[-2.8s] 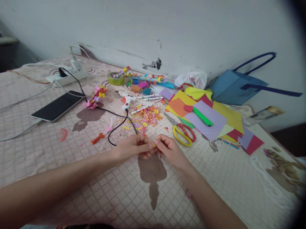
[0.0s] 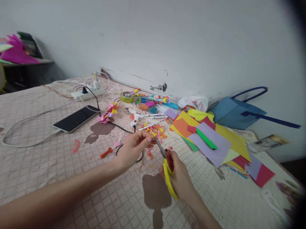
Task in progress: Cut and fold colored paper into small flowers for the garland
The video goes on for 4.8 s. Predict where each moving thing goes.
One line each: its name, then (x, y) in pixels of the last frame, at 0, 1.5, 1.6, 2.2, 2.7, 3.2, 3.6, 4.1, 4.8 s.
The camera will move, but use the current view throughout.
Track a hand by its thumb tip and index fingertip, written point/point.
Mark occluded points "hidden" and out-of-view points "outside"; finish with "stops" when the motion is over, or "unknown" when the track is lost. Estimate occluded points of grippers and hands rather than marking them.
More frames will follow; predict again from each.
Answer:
small yellow paper piece: (153, 137) (155, 140) (155, 140) (155, 140) (155, 140) (156, 141) (154, 141) (149, 145) (154, 143)
scissors with red and yellow handles: (165, 162) (165, 165) (165, 166) (165, 166) (165, 166) (166, 167) (166, 166) (164, 169) (168, 168)
left hand: (154, 138)/(152, 141) (155, 142)/(154, 146) (155, 142)/(154, 146) (156, 142)/(154, 147) (156, 142)/(155, 147) (157, 143)/(155, 147) (155, 143)/(153, 146) (151, 146)/(148, 148) (156, 144)/(152, 146)
right hand: (161, 168)/(164, 155) (159, 172)/(161, 168) (159, 172)/(161, 168) (160, 171)/(162, 168) (159, 171)/(163, 170) (159, 171)/(163, 172) (159, 172)/(166, 173) (159, 175)/(163, 177) (162, 172)/(164, 176)

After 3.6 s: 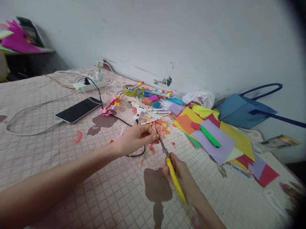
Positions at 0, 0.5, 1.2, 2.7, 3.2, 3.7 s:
small yellow paper piece: (158, 135) (153, 139) (157, 137) (155, 140) (156, 141) (157, 143)
left hand: (159, 137)/(156, 140) (155, 140)/(151, 142) (160, 139)/(155, 140) (157, 142)/(154, 143) (158, 143)/(154, 145) (158, 145)/(156, 147)
right hand: (161, 166)/(168, 168) (161, 169)/(165, 171) (164, 167)/(166, 171) (166, 172)/(172, 176) unknown

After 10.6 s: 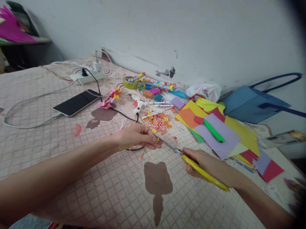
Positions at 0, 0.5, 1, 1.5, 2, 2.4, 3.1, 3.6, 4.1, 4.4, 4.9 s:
small yellow paper piece: (158, 139) (158, 140) (159, 138) (161, 141) (162, 145) (163, 146) (165, 147) (164, 147) (161, 149) stops
scissors with red and yellow handles: (186, 158) (185, 158) (181, 149) (186, 137) (186, 143) (185, 143) (184, 142) (182, 141) (178, 143) stops
left hand: (160, 142)/(156, 143) (160, 141)/(156, 142) (162, 140)/(158, 142) (163, 142)/(160, 143) (163, 146)/(161, 149) (158, 148)/(163, 148) (159, 150)/(165, 149) (159, 149)/(166, 149) (158, 149)/(159, 151) (160, 151)/(158, 153) (162, 152)/(159, 154)
right hand: (182, 167)/(190, 169) (181, 167)/(189, 167) (174, 155)/(179, 157) (169, 144)/(172, 143) (167, 147)/(173, 145) (166, 148)/(169, 147) (165, 147)/(168, 148) (164, 148)/(168, 147) (163, 152)/(167, 147) stops

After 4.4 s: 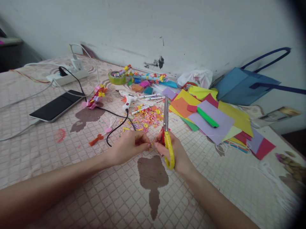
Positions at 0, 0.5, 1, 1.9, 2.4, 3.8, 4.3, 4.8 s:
small yellow paper piece: (152, 144) (152, 144) (148, 132) (156, 155) (144, 133) (147, 143) stops
scissors with red and yellow handles: (166, 135) (166, 136) (172, 134) (178, 132) (182, 132) stops
left hand: (151, 145)/(150, 148) (153, 146)/(150, 149) (149, 133)/(146, 135) (159, 155)/(154, 158) (145, 133)/(142, 135) (147, 142)/(147, 147) (144, 142)/(146, 144) (143, 143)/(147, 146)

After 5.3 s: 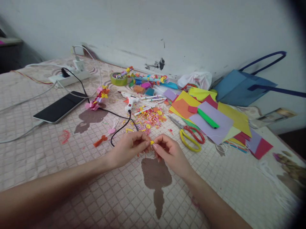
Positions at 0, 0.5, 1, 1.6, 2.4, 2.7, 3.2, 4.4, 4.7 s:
left hand: (151, 143)/(152, 148) (149, 148)/(151, 151) (151, 147)/(154, 142) (149, 141)/(148, 143) (151, 145)/(150, 146) stops

